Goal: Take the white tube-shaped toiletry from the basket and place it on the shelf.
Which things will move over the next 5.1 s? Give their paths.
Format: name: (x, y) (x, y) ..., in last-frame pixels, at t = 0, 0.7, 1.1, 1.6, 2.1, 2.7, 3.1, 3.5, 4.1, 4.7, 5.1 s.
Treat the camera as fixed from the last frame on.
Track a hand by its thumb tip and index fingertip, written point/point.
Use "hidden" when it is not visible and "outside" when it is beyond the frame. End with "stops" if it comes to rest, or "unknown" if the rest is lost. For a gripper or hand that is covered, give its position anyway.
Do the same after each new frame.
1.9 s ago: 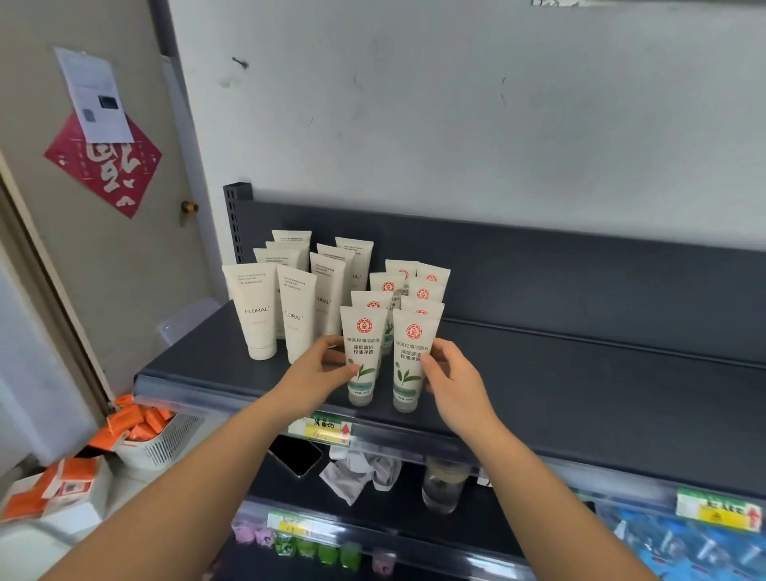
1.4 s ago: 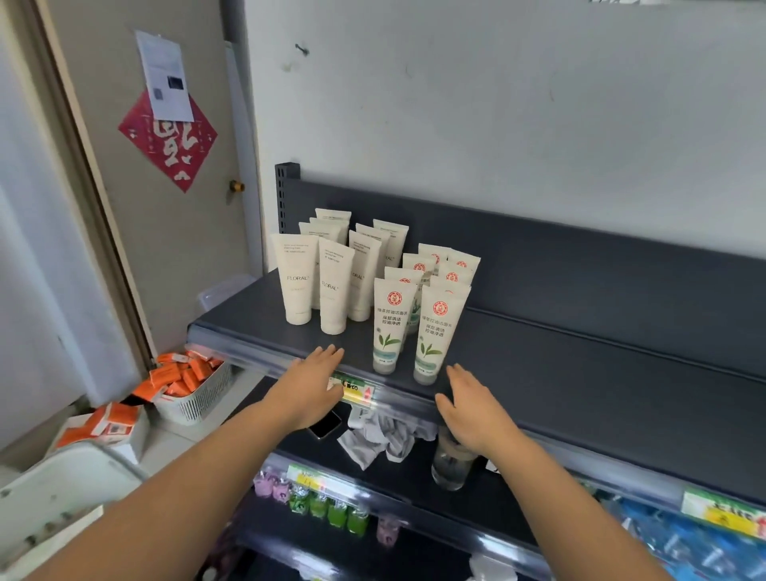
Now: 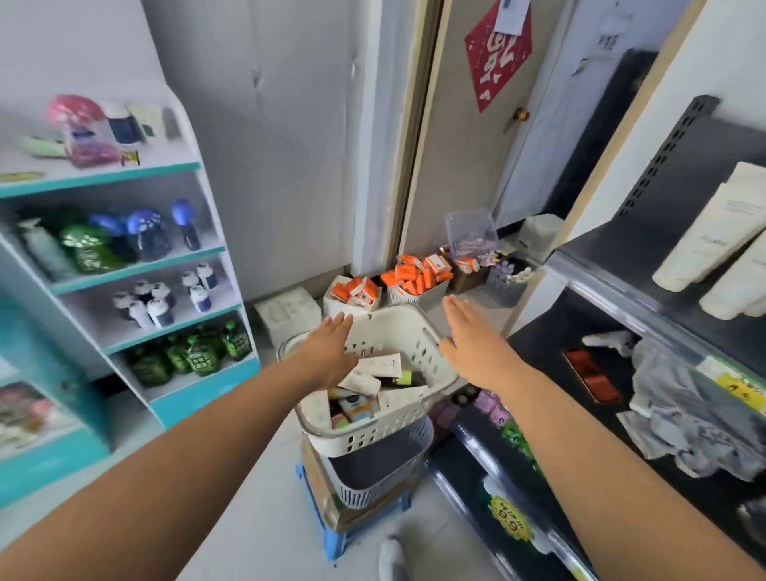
white tube with small blue logo: hidden hidden (315, 388) (316, 392) (308, 393) (348, 364) (374, 312) (439, 306) (720, 364) outside outside
white tube with small blue logo: (358, 381) (358, 381) (358, 381) (342, 376) (350, 384) (376, 353) (410, 313) (485, 308) outside outside outside
left hand: (355, 353)/(348, 310) (345, 375)/(336, 355) (343, 400)/(321, 387) (321, 415)/(308, 381) (326, 417)/(310, 382) (348, 360)/(339, 350) (372, 310)/(372, 295) (441, 288)/(448, 272) (730, 298)/(754, 300) outside outside
right hand: (442, 332)/(447, 292) (406, 349)/(397, 326) (397, 380)/(388, 372) (360, 389)/(355, 365) (364, 392)/(362, 375) (372, 359)/(377, 345) (398, 319)/(405, 299) (479, 314)/(471, 292) outside outside outside

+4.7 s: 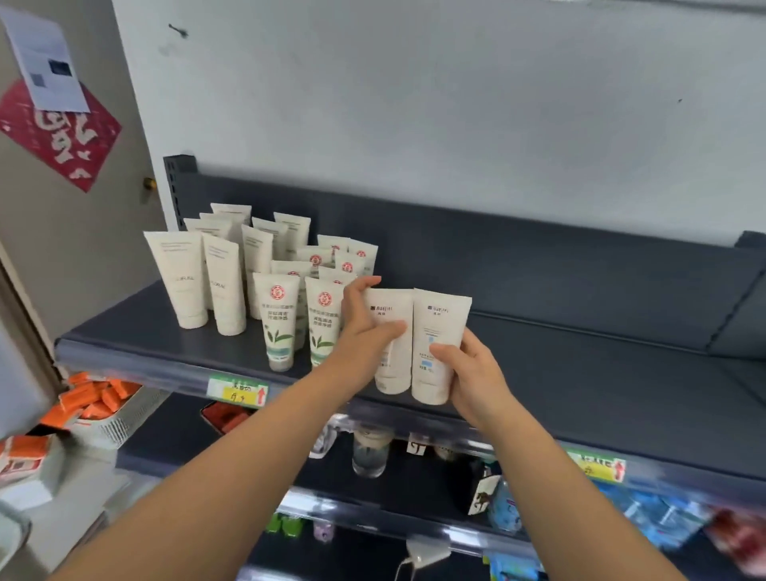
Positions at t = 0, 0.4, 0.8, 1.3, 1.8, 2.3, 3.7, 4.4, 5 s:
white tube with small blue logo: (391, 339) (396, 340) (393, 316) (392, 314) (391, 306) stops
white tube with small blue logo: (437, 345) (439, 350) (433, 327) (432, 323) (434, 314) stops
left hand: (402, 322)/(384, 277) (391, 340)/(381, 289) (392, 316)/(379, 295) (390, 330)/(376, 307) (370, 389)/(366, 356) (134, 478)/(140, 408) outside outside outside
right hand: (430, 349)/(425, 325) (434, 360)/(439, 334) (433, 338)/(437, 323) (433, 349)/(440, 333) (427, 394)/(421, 370) (251, 446)/(251, 390) outside outside outside

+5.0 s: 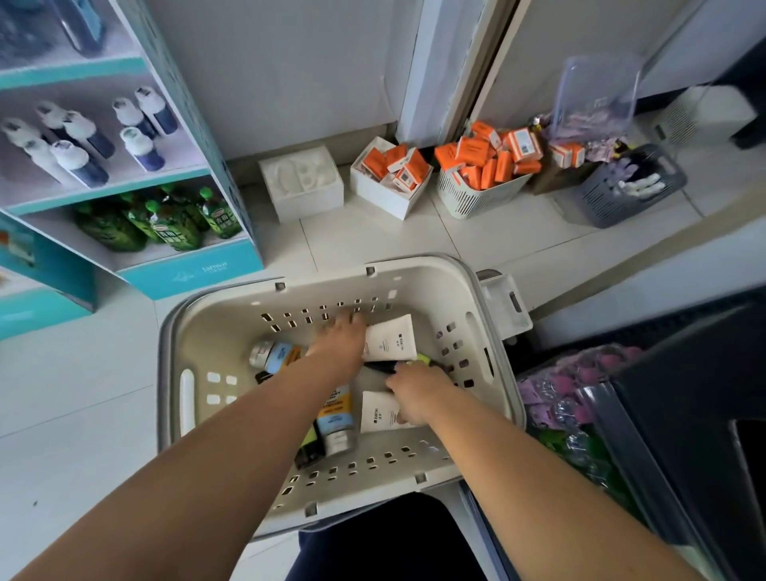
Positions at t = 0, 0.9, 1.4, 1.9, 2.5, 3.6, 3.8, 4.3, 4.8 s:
white tube with small blue logo: (385, 340) (512, 213) outside hidden hidden hidden hidden hidden hidden
white tube with small blue logo: (388, 411) (609, 285) outside hidden hidden hidden hidden hidden hidden
left hand: (353, 354)/(356, 323) (510, 218)/(533, 188) outside unknown
right hand: (402, 410)/(394, 385) (592, 299)/(607, 271) outside unknown

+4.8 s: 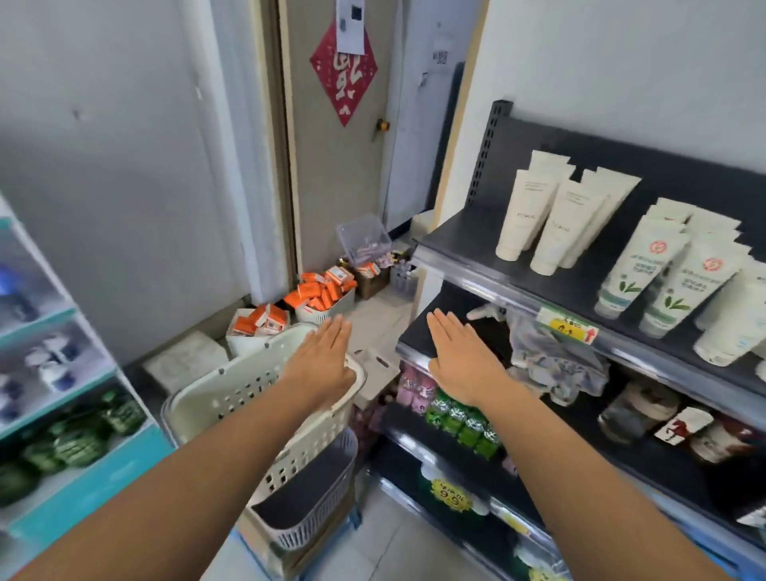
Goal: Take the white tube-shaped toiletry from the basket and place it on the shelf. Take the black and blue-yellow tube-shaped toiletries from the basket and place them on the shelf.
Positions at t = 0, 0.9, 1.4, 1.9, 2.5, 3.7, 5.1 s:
black and green tube with red label: (259, 454) (259, 454) (259, 454) (257, 461) (261, 459) (295, 359) outside
black and green tube with purple label: (306, 410) (306, 410) (306, 410) (303, 417) (313, 425) (345, 356) outside
left hand: (351, 361)/(348, 312) (246, 396)/(227, 372) (262, 442)/(236, 439) (260, 456)/(241, 455) (271, 455)/(262, 459) (299, 375)/(291, 351) outside
right hand: (430, 351)/(433, 308) (300, 357)/(287, 334) (316, 400)/(299, 389) (310, 407)/(302, 399) (308, 413)/(304, 408) (343, 367)/(341, 346) outside

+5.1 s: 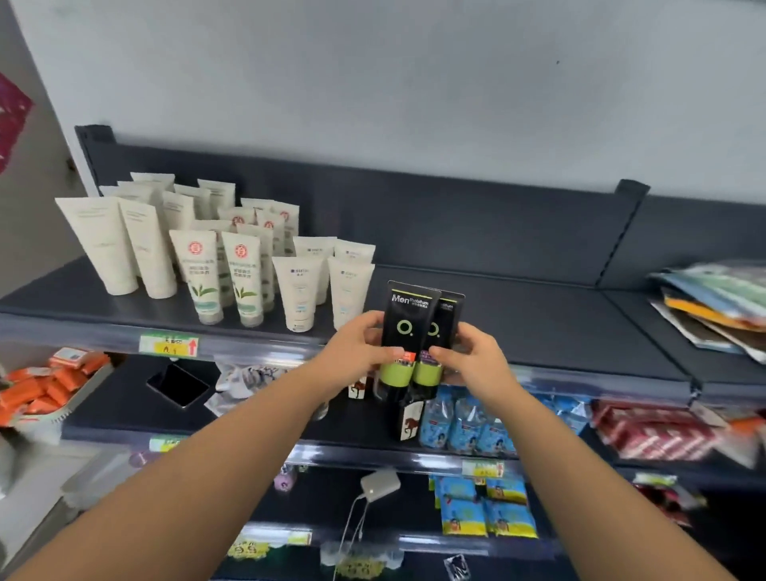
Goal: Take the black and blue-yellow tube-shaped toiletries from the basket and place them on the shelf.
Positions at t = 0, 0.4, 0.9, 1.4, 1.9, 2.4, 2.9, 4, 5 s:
black and green tube with red label: (403, 335) (429, 295) (438, 285) (448, 283) stops
black and green tube with purple label: (438, 341) (469, 301) (485, 291) (492, 285) stops
left hand: (404, 353)/(401, 325) (431, 307)/(426, 286) (436, 298)/(433, 278) (447, 299)/(440, 282) (433, 335)/(413, 304) (356, 364)/(343, 323) (56, 464)/(33, 406) outside outside
right hand: (432, 350)/(430, 332) (467, 308)/(468, 293) (485, 301)/(485, 286) (491, 297)/(489, 281) (484, 344)/(484, 340) (406, 360)/(400, 319) (134, 436)/(128, 376) outside outside

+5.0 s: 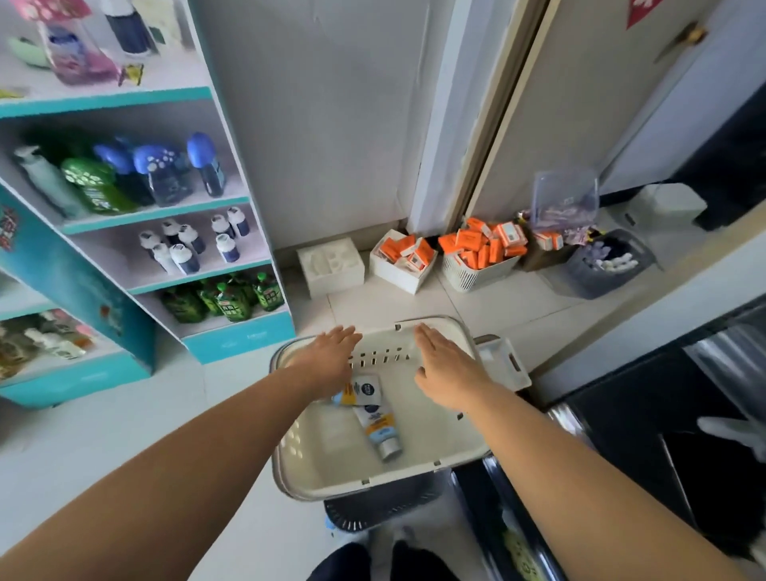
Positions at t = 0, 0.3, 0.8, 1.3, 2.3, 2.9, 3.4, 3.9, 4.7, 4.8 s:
blue-yellow Nivea Men tube: (353, 391) (353, 391) (359, 392) (349, 390) (558, 401) outside outside hidden hidden hidden
blue-yellow Nivea Men tube: (378, 426) (378, 426) (378, 429) (394, 416) (629, 451) outside hidden hidden hidden hidden
left hand: (348, 362)/(359, 327) (337, 379)/(350, 358) (342, 399)/(347, 378) (350, 398)/(342, 388) (567, 419)/(565, 391) outside unknown
right hand: (419, 363)/(416, 321) (404, 397)/(402, 363) (370, 425)/(383, 406) (388, 426)/(393, 413) (603, 448)/(619, 434) outside unknown

